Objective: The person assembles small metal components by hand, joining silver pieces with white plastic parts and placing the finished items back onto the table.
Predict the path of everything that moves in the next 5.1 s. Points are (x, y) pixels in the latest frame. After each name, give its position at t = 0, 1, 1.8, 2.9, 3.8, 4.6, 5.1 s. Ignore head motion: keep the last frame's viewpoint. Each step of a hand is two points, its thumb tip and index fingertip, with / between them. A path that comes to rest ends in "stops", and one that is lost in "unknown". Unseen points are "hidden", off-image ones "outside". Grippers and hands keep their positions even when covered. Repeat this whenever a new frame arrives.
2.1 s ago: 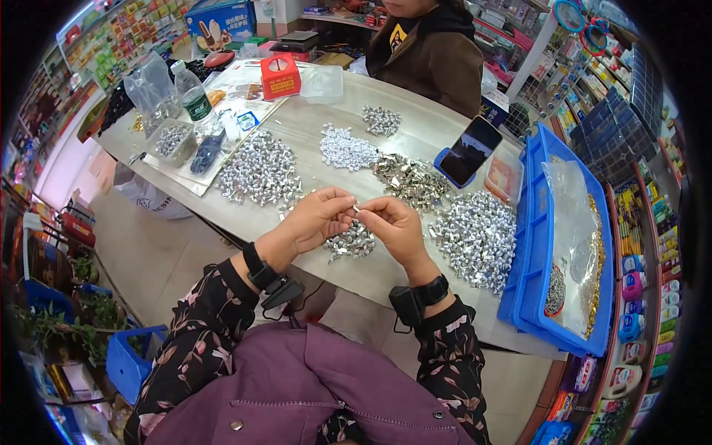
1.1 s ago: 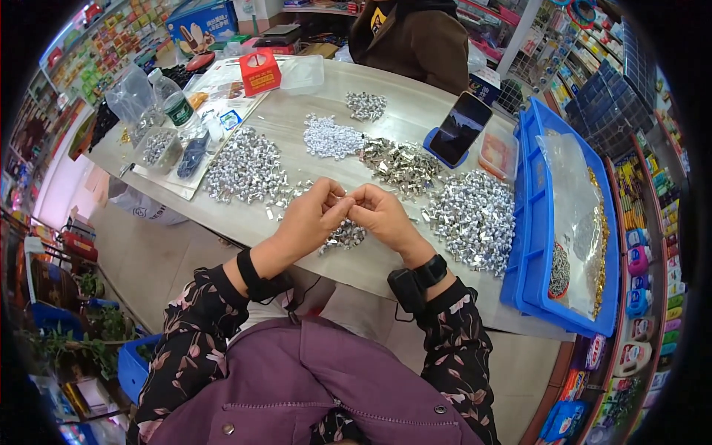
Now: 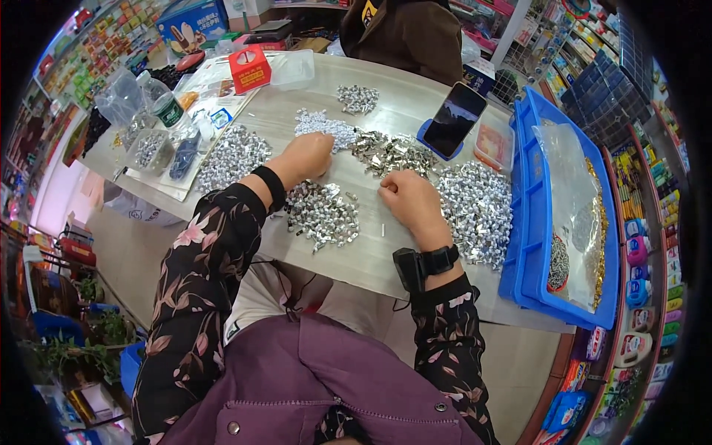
left hand: (327, 155)/(324, 152) (318, 155)/(315, 156) (338, 180)/(342, 182) (356, 188)/(347, 185) (308, 151)/(303, 147) (316, 183)/(319, 185) (341, 190)/(346, 186)
right hand: (387, 190)/(390, 184) (390, 195)/(394, 191) (358, 194)/(354, 193) (355, 195)/(357, 194) (390, 176)/(393, 173) (359, 186)/(360, 188) (356, 199)/(354, 196)

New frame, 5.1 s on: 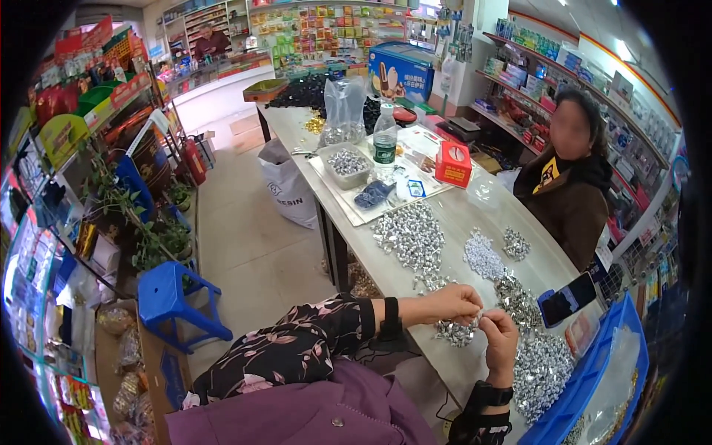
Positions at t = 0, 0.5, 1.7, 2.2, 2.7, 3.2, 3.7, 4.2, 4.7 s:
left hand: (478, 308)/(480, 307) (482, 304)/(485, 304) (492, 304)/(483, 303) (466, 262)/(466, 260) (462, 256)/(461, 253) (471, 258)/(471, 254) (487, 301)/(486, 304) (485, 300)/(484, 305) (489, 317)/(483, 310)
right hand: (484, 320)/(484, 317) (490, 319)/(489, 318) (488, 316)/(490, 309) (500, 318)/(506, 314) (495, 316)/(500, 315) (507, 316)/(508, 315) (492, 317)/(491, 311) (490, 317)/(490, 313) (483, 324)/(484, 322)

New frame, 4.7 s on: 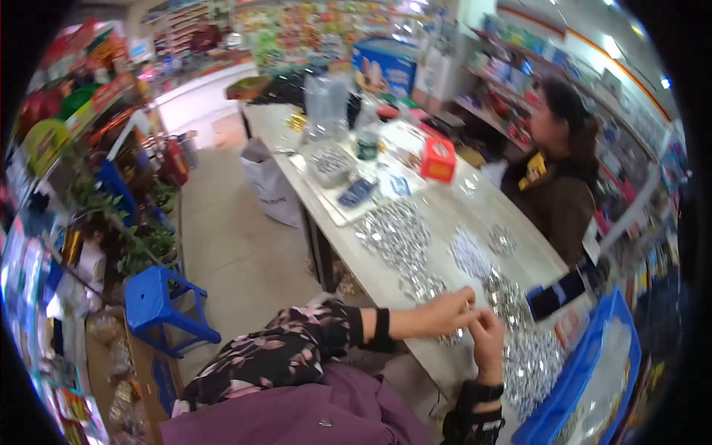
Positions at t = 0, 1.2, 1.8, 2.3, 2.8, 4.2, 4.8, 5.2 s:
left hand: (474, 310)/(467, 303) (442, 245)/(438, 240) (457, 273)/(456, 271) (454, 289)/(454, 286) (466, 291)/(465, 292) (472, 297)/(467, 300) (468, 296)/(466, 302) (464, 296)/(461, 300)
right hand: (469, 317)/(469, 315) (480, 312)/(484, 310) (485, 308)/(486, 310) (484, 303)/(486, 305) (470, 311)/(470, 307) (472, 310)/(473, 308) (471, 312)/(471, 310) (464, 311)/(465, 306)

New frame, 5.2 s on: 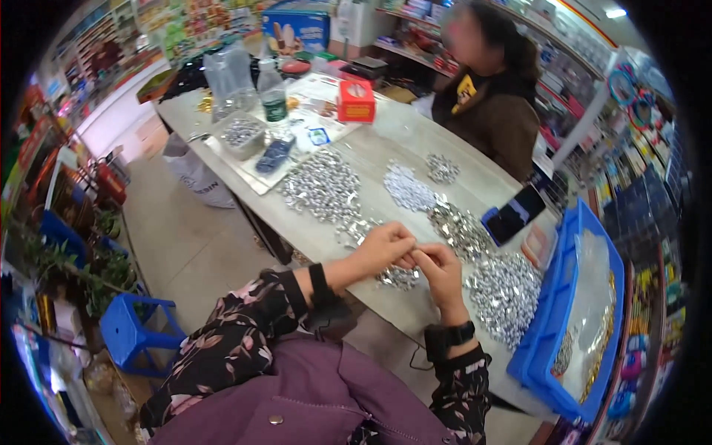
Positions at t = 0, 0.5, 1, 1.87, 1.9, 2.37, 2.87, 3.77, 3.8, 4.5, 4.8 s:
left hand: (414, 238)/(413, 243) (396, 233)/(393, 233) (398, 235)/(395, 234) (411, 222)/(410, 226) (413, 224)/(412, 227) (392, 206)/(392, 207) (395, 209)/(393, 209) (371, 196)/(374, 196) (368, 194)/(371, 195) (369, 209)/(371, 210) (393, 225)/(392, 225)
right hand: (418, 255)/(418, 248) (450, 247)/(451, 244) (445, 254)/(448, 253) (442, 246)/(440, 242) (443, 247)/(441, 243) (448, 240)/(446, 235) (443, 245)/(443, 239) (438, 248)/(437, 243) stops

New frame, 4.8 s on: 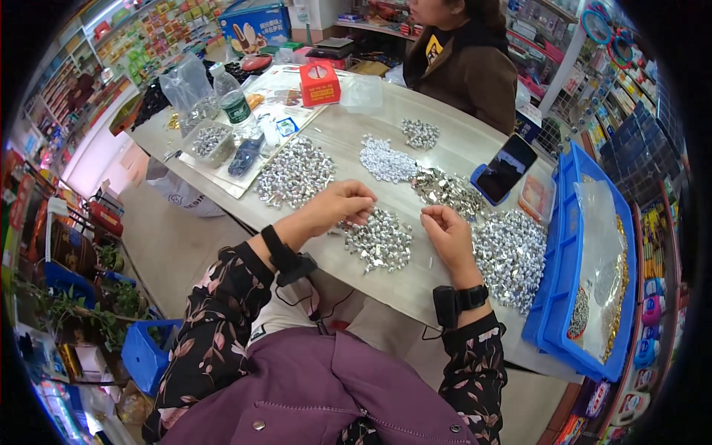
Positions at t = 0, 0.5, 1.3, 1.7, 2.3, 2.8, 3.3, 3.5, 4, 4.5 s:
left hand: (372, 202)/(373, 203) (410, 210)/(414, 213) (407, 214)/(407, 217) (406, 209)/(407, 214) (405, 209)/(406, 212) (407, 207)/(406, 209) (405, 209)/(406, 211) (403, 210)/(404, 212) (396, 198)/(399, 197) (462, 219)/(467, 219)
right hand: (425, 218)/(426, 213) (414, 226)/(414, 222) (412, 226)/(415, 223) (415, 224)/(416, 223) (415, 222)/(415, 220) (418, 220)/(416, 219) (416, 221)/(415, 221) (414, 221)/(413, 221) (414, 211)/(410, 207) (410, 225)/(414, 208)

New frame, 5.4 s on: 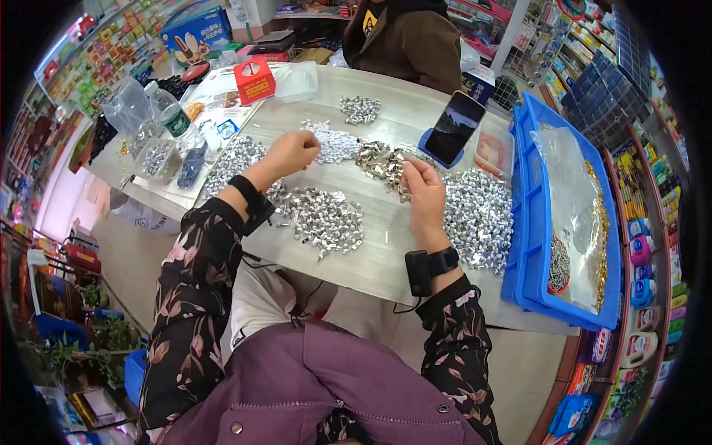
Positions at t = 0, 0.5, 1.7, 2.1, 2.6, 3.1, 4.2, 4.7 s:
left hand: (321, 149)/(321, 151) (325, 162)/(325, 162) (335, 189)/(340, 193) (340, 197)/(343, 197) (344, 198)/(338, 196) (328, 171)/(324, 168) (340, 179)/(342, 179) (344, 188)/(349, 190)
right hand: (404, 167)/(402, 161) (397, 175)/(394, 169) (351, 204)/(349, 200) (352, 207)/(351, 200) (355, 204)/(353, 196) (388, 196)/(392, 193) (372, 193)/(368, 188) (361, 202)/(357, 197)

